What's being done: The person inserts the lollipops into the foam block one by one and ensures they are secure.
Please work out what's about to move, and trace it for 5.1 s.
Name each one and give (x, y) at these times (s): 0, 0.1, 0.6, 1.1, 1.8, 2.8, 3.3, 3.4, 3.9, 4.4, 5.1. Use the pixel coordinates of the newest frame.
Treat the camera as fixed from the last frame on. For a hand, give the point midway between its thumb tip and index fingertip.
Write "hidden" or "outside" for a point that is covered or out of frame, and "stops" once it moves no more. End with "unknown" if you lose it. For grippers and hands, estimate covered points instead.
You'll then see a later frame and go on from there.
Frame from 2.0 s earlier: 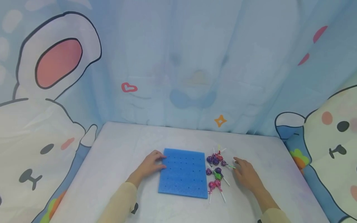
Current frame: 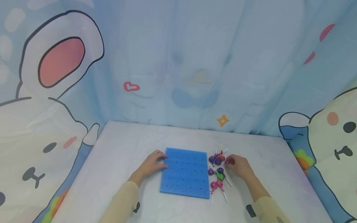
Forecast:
magenta lollipop with green stick: (226, 162) (225, 160) (210, 150) (194, 146) (180, 148) (178, 151) stops
right hand: (235, 162) (233, 159) (219, 148) (204, 144) (190, 145) (188, 149) (187, 150) (187, 150) (187, 150) (190, 149) (206, 147)

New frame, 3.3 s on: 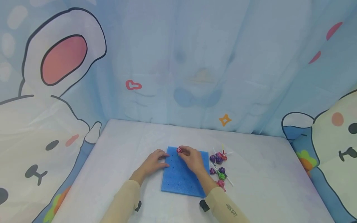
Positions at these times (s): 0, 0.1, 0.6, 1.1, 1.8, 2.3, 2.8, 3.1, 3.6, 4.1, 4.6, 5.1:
right hand: (189, 149) (189, 149) (189, 149) (192, 149) (208, 147) (224, 149) (230, 152) (231, 155) (232, 164) (231, 167) (231, 167) (231, 162)

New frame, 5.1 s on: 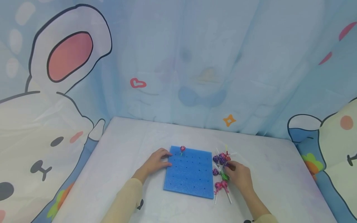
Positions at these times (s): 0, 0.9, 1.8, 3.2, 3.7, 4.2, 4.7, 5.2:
dark purple lollipop with white stick: (226, 165) (205, 146) (194, 146) (194, 150) stops
right hand: (234, 163) (216, 143) (205, 144) (205, 149) (205, 149) (208, 149) (222, 149) (233, 155)

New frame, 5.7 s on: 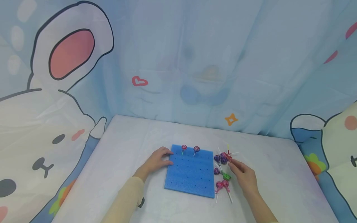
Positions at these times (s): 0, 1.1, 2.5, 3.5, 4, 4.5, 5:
red lollipop with yellow stick: (230, 157) (230, 157) (230, 157) (230, 155) (225, 150) (222, 147) (203, 160)
right hand: (239, 159) (241, 158) (238, 155) (238, 153) (234, 148) (231, 143) (228, 145)

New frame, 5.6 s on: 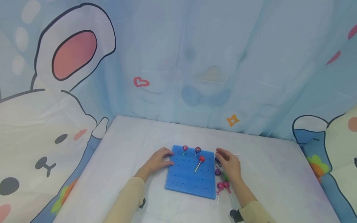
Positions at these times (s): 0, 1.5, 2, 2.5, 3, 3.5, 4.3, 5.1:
red lollipop with yellow stick: (201, 160) (201, 159) (204, 157) (210, 148) (207, 146) (205, 146) (206, 150) (204, 152)
right hand: (226, 150) (211, 155) (214, 152) (219, 145) (216, 143) (214, 144) (215, 145) (214, 149)

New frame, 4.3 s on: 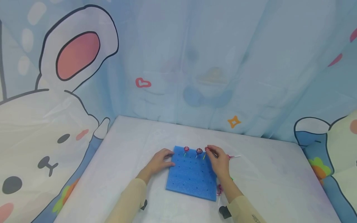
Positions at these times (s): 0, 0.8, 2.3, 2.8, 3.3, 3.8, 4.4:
right hand: (216, 147) (215, 150) (215, 152) (223, 148) (232, 150) (236, 152) (239, 155)

